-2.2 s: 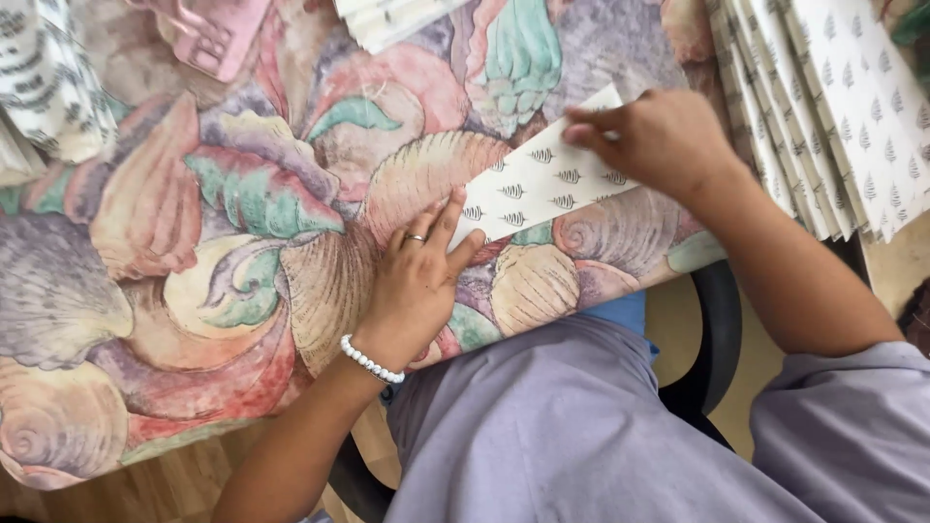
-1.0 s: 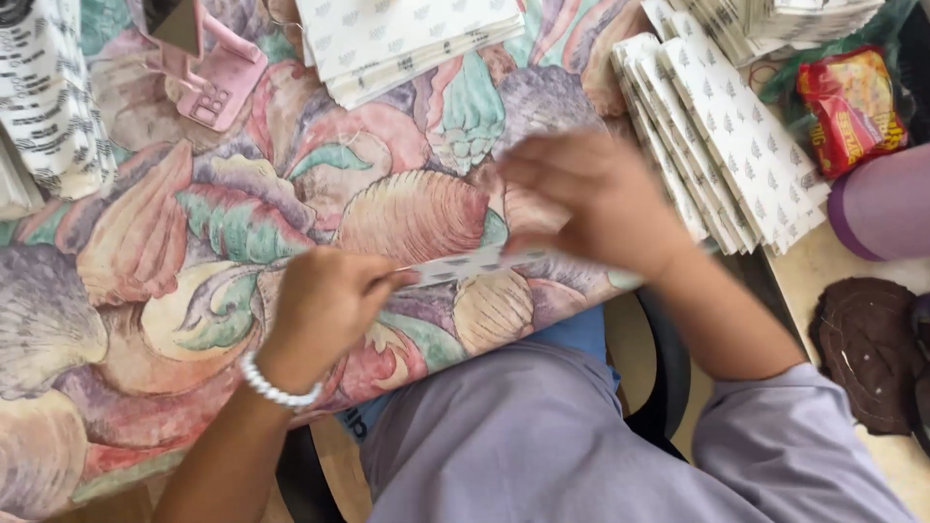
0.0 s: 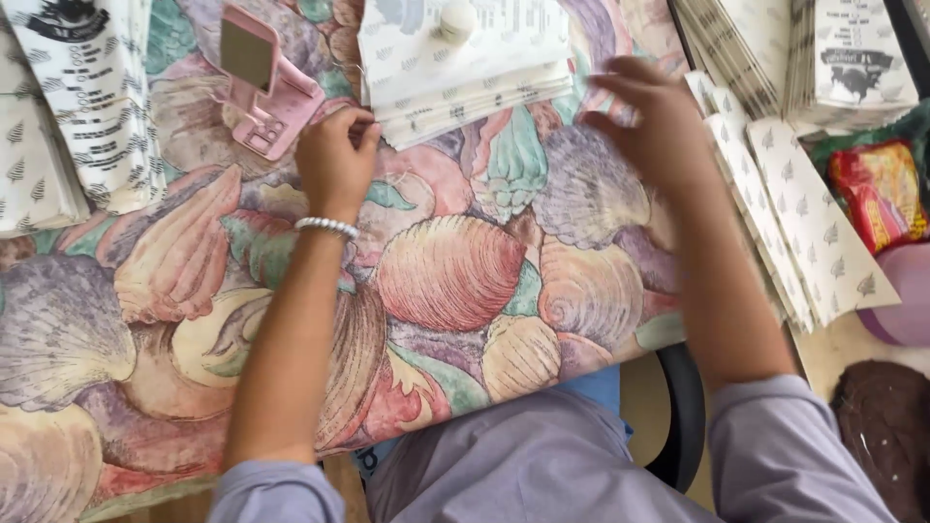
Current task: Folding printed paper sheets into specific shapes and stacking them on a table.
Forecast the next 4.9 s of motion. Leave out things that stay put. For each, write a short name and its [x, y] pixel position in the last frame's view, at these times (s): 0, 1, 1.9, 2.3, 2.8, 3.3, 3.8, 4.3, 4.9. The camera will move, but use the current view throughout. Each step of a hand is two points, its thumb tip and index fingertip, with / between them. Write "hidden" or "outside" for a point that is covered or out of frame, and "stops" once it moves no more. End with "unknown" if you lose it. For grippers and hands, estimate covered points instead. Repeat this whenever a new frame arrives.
unfolded white printed paper sheets: [462, 51] [464, 32] [467, 42] [468, 46] [467, 43] [418, 98] [398, 179] [435, 250] [468, 267]
small white jar: [456, 20] [456, 20] [456, 20] [456, 20] [456, 20] [448, 87] [484, 14] [480, 39] [480, 39]
left hand: [377, 127]/[376, 120] [398, 109]/[405, 99] [418, 107]/[405, 88] [412, 101]/[404, 136] [420, 58]/[377, 48] [361, 89]/[361, 90] [333, 185]/[321, 162] [391, 232]/[373, 217] [439, 213]/[431, 232]
right hand: [586, 117]/[585, 81] [451, 73]/[452, 76] [428, 75]/[431, 70] [436, 68]/[436, 62] [438, 69]/outside [411, 83]/[405, 45] [459, 1]/outside [488, 212]/[482, 135] [471, 189]/[465, 177]

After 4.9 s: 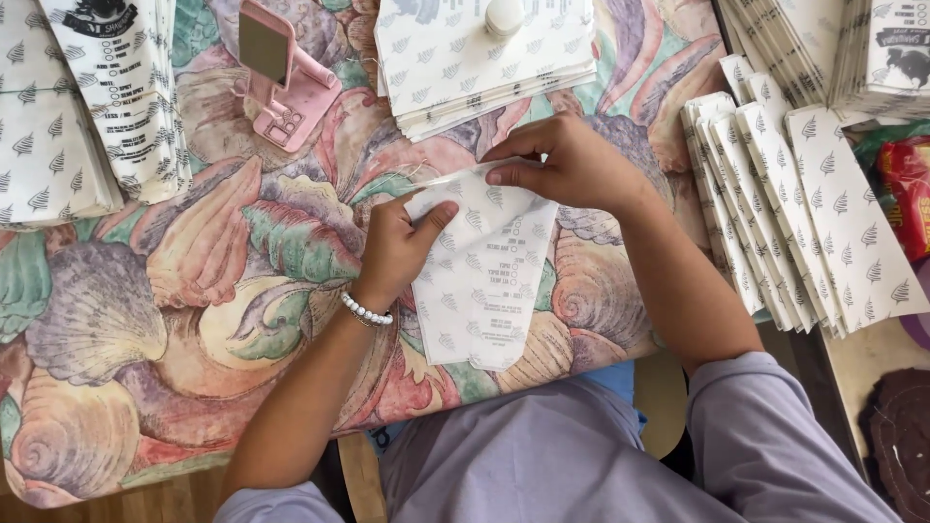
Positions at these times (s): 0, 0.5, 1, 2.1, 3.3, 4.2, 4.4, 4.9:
unfolded white printed paper sheets: [482, 259] [489, 268] [487, 277] [481, 278] [480, 278] [488, 280] [487, 276] [484, 264]
left hand: [455, 202]/[447, 221] [470, 229]/[466, 246] [465, 243]/[463, 259] [466, 245]/[469, 240] [464, 235]/[475, 230] [475, 246]/[476, 241] [472, 245]/[474, 237] [460, 237]/[460, 222]
right hand: [487, 179]/[481, 166] [506, 202]/[502, 197] [497, 215]/[495, 213] [486, 226]/[481, 214] [492, 227]/[480, 197] [495, 214]/[482, 179] [504, 202]/[493, 159] [531, 218]/[505, 154]

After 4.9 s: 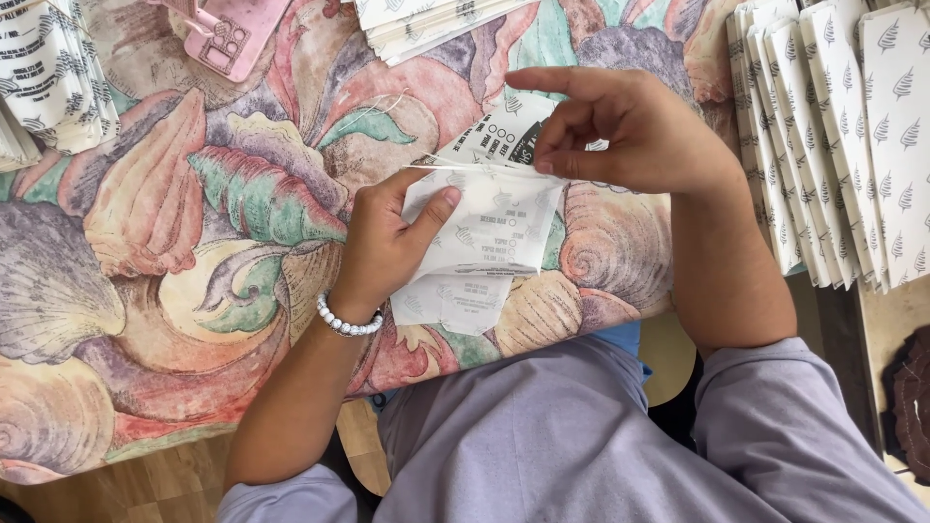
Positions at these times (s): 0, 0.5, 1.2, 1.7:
left hand: [454, 192]/[454, 172] [443, 183]/[443, 178] [436, 179]/[436, 174] [425, 174]/[426, 162]
right hand: [541, 167]/[509, 82] [549, 151]/[533, 39] [547, 137]/[533, 34] [550, 146]/[533, 34]

